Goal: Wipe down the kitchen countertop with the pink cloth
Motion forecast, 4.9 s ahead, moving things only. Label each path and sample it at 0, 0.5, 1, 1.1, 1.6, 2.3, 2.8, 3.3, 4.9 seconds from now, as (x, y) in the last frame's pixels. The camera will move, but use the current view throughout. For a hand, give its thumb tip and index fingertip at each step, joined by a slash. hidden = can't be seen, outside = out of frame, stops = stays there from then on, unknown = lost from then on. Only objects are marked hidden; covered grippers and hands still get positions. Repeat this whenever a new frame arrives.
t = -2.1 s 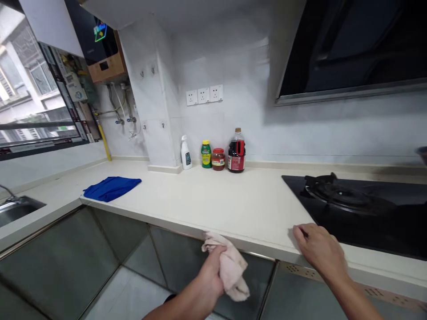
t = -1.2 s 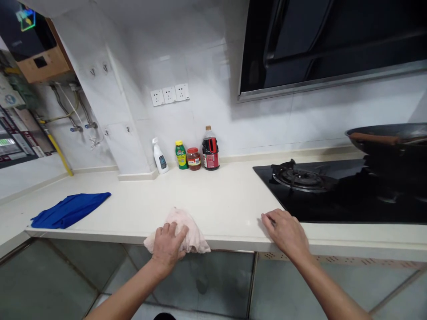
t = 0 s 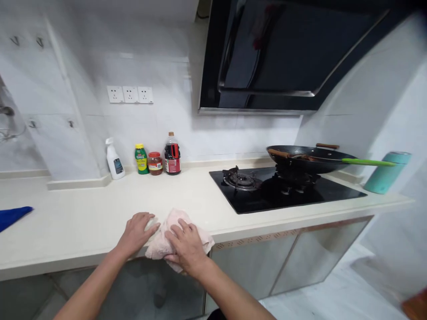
pink cloth: (177, 238) (259, 223) (244, 225) (230, 228) (261, 195) (207, 218) (286, 213) (209, 238) (211, 192)
left hand: (155, 224)/(153, 219) (156, 226)/(154, 221) (156, 225)/(155, 221) (155, 225)/(155, 221) (155, 224)/(154, 222) (153, 225)/(154, 222) (153, 224)/(154, 222) (153, 226)/(154, 223) (160, 241)/(160, 231)
right hand: (165, 260)/(162, 234) (262, 238)/(257, 222) (246, 236)/(240, 223) (236, 238)/(227, 225) (257, 196)/(261, 189) (204, 227)/(205, 218) (282, 215)/(298, 216) (203, 244)/(218, 236) (201, 190)/(204, 184)

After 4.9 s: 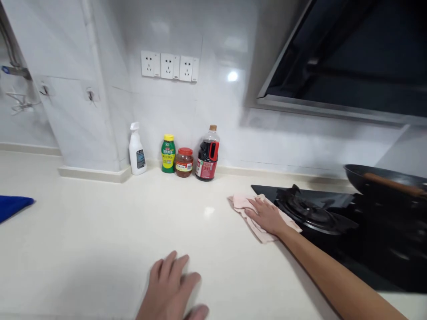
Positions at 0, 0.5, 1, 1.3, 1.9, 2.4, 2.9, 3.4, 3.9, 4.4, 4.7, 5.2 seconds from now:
pink cloth: (260, 216) (218, 197) (163, 195) (128, 206) (161, 212) (233, 214) (144, 271) (251, 212) (288, 287) (174, 297) (170, 318) (331, 311)
right hand: (247, 211)/(248, 202) (204, 194)/(209, 186) (148, 192)/(156, 183) (108, 208)/(117, 194) (159, 211)/(157, 203) (220, 212)/(224, 204) (137, 283)/(126, 261) (249, 213)/(247, 205) (290, 297)/(281, 270) (163, 301)/(165, 270) outside outside/(344, 314)

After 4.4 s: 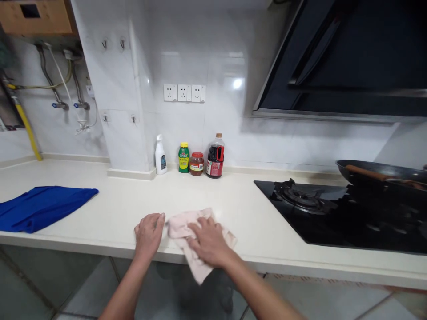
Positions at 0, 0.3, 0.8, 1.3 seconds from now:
pink cloth: (198, 240) (196, 250) (310, 262) (204, 248)
right hand: (192, 240)/(191, 227) (206, 262)/(193, 251) (331, 278)/(318, 263) (202, 270)/(197, 249)

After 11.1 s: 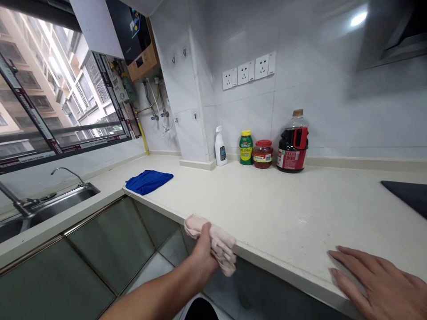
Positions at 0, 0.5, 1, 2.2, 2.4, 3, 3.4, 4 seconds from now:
pink cloth: (213, 242) (278, 287) hidden (199, 200) (209, 191) (297, 248) (284, 249) (223, 210)
left hand: (217, 230)/(220, 233) (265, 262)/(275, 272) unknown

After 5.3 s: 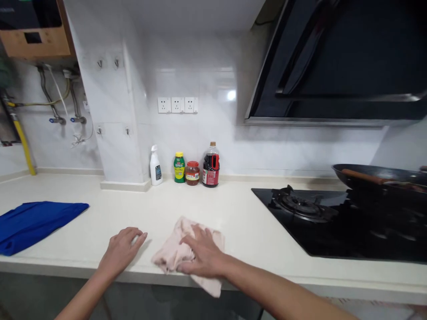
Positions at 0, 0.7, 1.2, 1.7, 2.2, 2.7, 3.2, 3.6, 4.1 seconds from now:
pink cloth: (189, 252) (239, 248) (273, 245) (234, 248) (177, 274) (257, 281) (322, 286) (282, 284) (388, 289)
left hand: (144, 236)/(144, 238) (140, 234)/(139, 235) (139, 234)/(138, 234) (141, 234)/(140, 235) (139, 233)/(139, 234) (137, 229)/(135, 231) unknown

